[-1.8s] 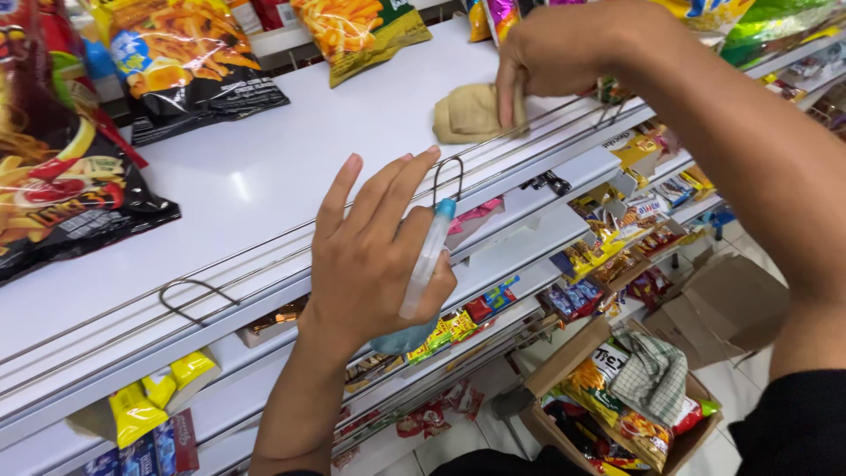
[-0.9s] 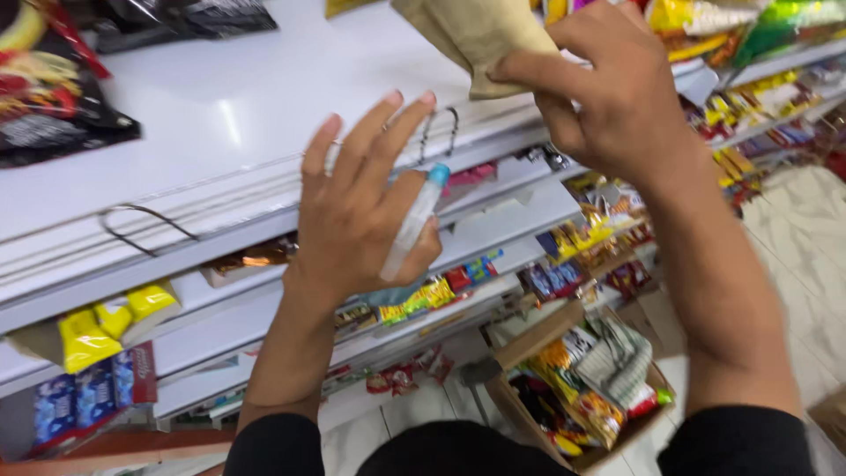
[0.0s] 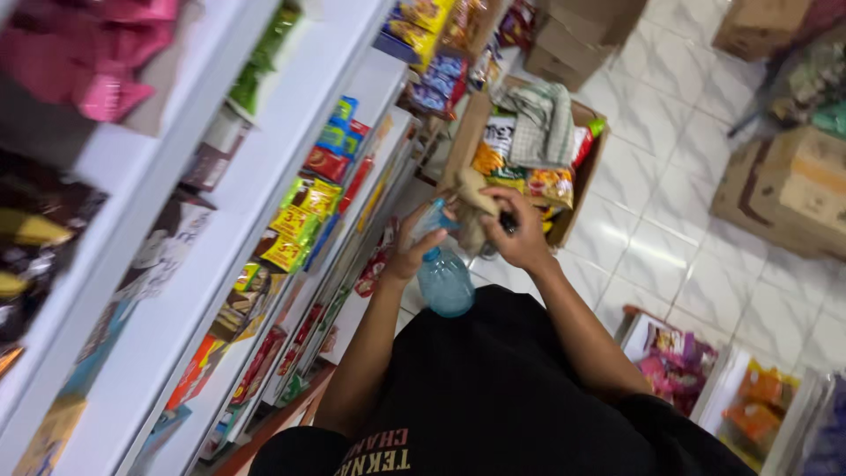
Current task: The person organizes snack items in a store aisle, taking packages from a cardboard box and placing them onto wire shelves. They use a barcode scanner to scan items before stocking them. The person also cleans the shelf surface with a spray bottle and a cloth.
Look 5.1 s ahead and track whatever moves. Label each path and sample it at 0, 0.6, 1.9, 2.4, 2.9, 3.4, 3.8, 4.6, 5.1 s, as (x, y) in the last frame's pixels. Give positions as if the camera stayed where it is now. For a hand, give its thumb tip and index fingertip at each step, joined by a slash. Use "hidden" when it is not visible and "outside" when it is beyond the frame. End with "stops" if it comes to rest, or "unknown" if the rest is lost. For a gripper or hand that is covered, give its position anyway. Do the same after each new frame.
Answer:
blue spray bottle: (443, 271) (548, 286) (549, 262) (516, 241) (513, 245) (521, 244) (570, 271) stops
beige cleaning cloth: (472, 205) (643, 230) (674, 277) (649, 245) (635, 201) (615, 202) (739, 200) stops
checkered towel: (538, 123) (538, 123) (538, 123) (538, 123) (538, 123) (538, 123) (797, 54) (786, 120) (804, 126)
left hand: (446, 231)/(450, 205) (558, 253)/(562, 240) (551, 229)/(550, 222) (520, 225)/(512, 212) (515, 245)/(514, 216) (520, 249)/(514, 218) (555, 231)/(555, 215) (610, 240)/(607, 241) (595, 210)/(594, 210)
right hand: (484, 216)/(486, 192) (565, 242)/(581, 226) (611, 285)/(606, 275) (575, 274)/(578, 265) (561, 221)/(564, 203) (557, 237)/(560, 235) (604, 190)/(627, 170) (641, 225)/(638, 224) (659, 237)/(646, 239)

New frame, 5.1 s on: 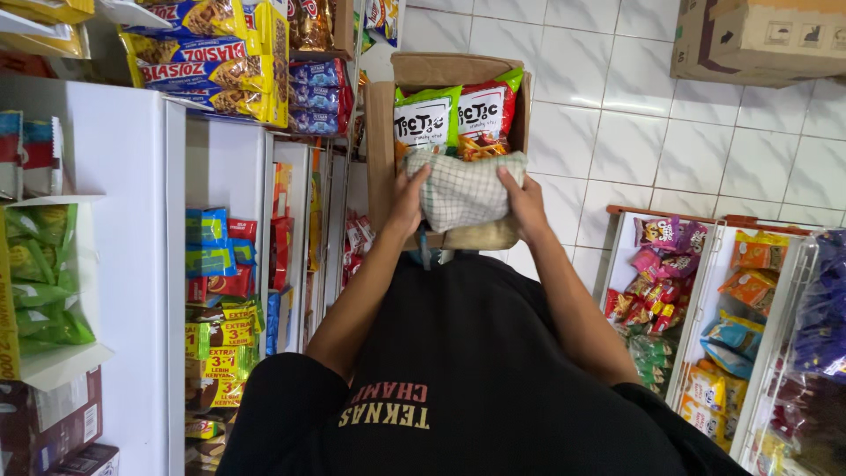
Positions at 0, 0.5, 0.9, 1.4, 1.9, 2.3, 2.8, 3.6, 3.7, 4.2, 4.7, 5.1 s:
checkered towel: (465, 189) (461, 183) (459, 213) (470, 214) (500, 192) (504, 138) (491, 137) (518, 126) (487, 145) (531, 95) (503, 116) (497, 174)
green TicTic snack bag: (426, 124) (426, 124) (426, 124) (417, 133) (422, 128) (458, 131) (448, 151) (479, 178) (486, 192) (463, 163) (452, 139) (429, 140)
left hand: (430, 167)/(435, 159) (452, 183)/(444, 161) (413, 161)/(404, 155) (439, 199)/(407, 149) (415, 166)/(406, 134) (437, 166)/(431, 140) (430, 161)/(433, 145) (460, 180)/(463, 174) (462, 193)/(465, 179) (428, 155)/(438, 150) (413, 167)/(433, 152) (400, 168)/(397, 154)
right hand: (502, 170)/(495, 172) (466, 221)/(479, 164) (462, 210)/(463, 208) (473, 208)/(470, 214) (510, 196)/(511, 179) (475, 179)/(492, 140) (466, 187)/(483, 141) (516, 154)/(516, 122) (505, 160)/(497, 148) (532, 145)/(537, 117) (512, 178)/(515, 150) (503, 173)/(517, 149)

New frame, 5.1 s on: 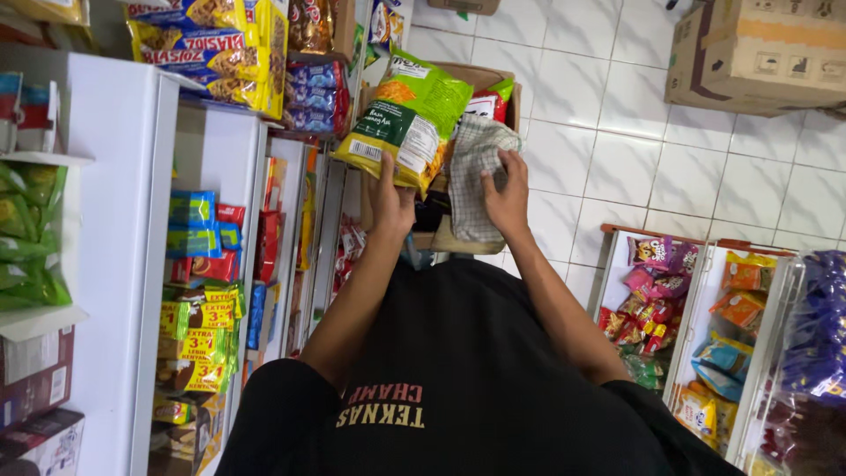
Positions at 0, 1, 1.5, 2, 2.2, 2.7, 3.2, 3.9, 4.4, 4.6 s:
checkered towel: (478, 175) (451, 173) (464, 141) (449, 197) stops
green TicTic snack bag: (404, 122) (339, 164) (341, 158) (353, 159) (357, 164) (355, 153) (413, 166) (393, 173) (380, 181) (372, 181)
black barcode scanner: hidden hidden hidden (406, 201) (408, 206) (424, 212) (459, 236) (470, 239) (449, 235) (437, 236)
left hand: (382, 156)/(383, 145) (341, 205)/(335, 200) (343, 202)/(334, 195) (354, 203)/(345, 196) (356, 204)/(351, 196) (358, 199)/(342, 189) (375, 188)/(355, 167) (350, 197)/(350, 195) (336, 205)/(334, 205) (337, 208)/(336, 208)
right hand: (484, 173)/(500, 151) (388, 236)/(388, 231) (439, 170)/(437, 152) (418, 220)/(421, 192) (419, 227)/(419, 190) (433, 209)/(437, 190) (454, 285)/(440, 234) (458, 256)/(470, 238) (452, 252)/(451, 232) (447, 252)/(442, 234)

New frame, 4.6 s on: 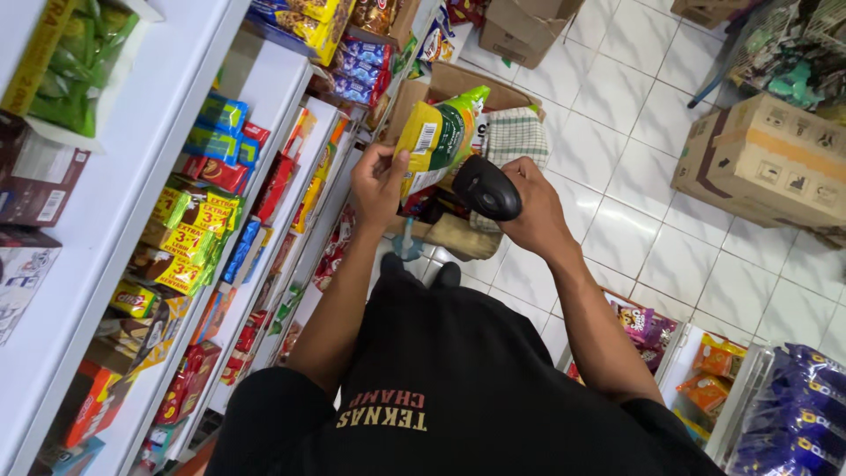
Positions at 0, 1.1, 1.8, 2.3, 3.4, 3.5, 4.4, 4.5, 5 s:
green TicTic snack bag: (439, 138) (438, 153) (434, 147) (428, 170) (426, 165) (425, 162) (376, 111) (338, 106) outside
black barcode scanner: (488, 189) (482, 191) (471, 191) (473, 162) (461, 184) (462, 184) (463, 63) (432, 44) outside
left hand: (405, 154)/(402, 156) (411, 163)/(409, 163) (400, 160)/(393, 167) (423, 168)/(413, 165) (423, 188)/(408, 136) (423, 188)/(408, 135) (332, 209)/(273, 160) (304, 216)/(249, 162) outside
right hand: (493, 206)/(493, 188) (491, 204)/(492, 184) (481, 206)/(480, 186) (463, 181)/(471, 145) (469, 202)/(472, 185) (470, 203)/(473, 187) (430, 120)/(426, 59) (406, 120)/(394, 45) (79, 50)/outside

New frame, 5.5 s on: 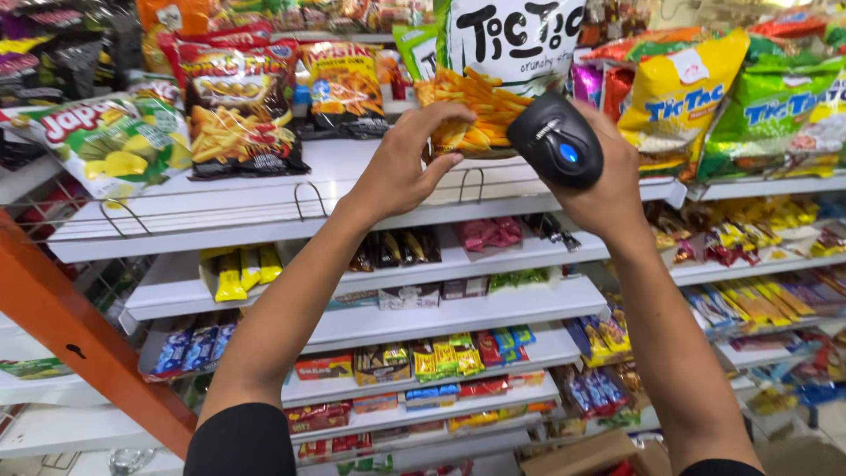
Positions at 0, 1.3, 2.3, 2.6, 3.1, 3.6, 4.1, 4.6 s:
green TicTic snack bag: (502, 63) (470, 65) hidden hidden hidden hidden hidden hidden
black barcode scanner: (555, 141) (500, 126) outside outside outside outside outside outside
red TicTic snack bag: (664, 470) (664, 470) (664, 470) (664, 470) outside outside outside outside
left hand: (458, 161)/(466, 116) (477, 143)/(448, 147) outside/(611, 472) outside outside outside outside outside
right hand: (541, 162)/(553, 121) (513, 152)/(506, 130) outside outside outside outside outside outside

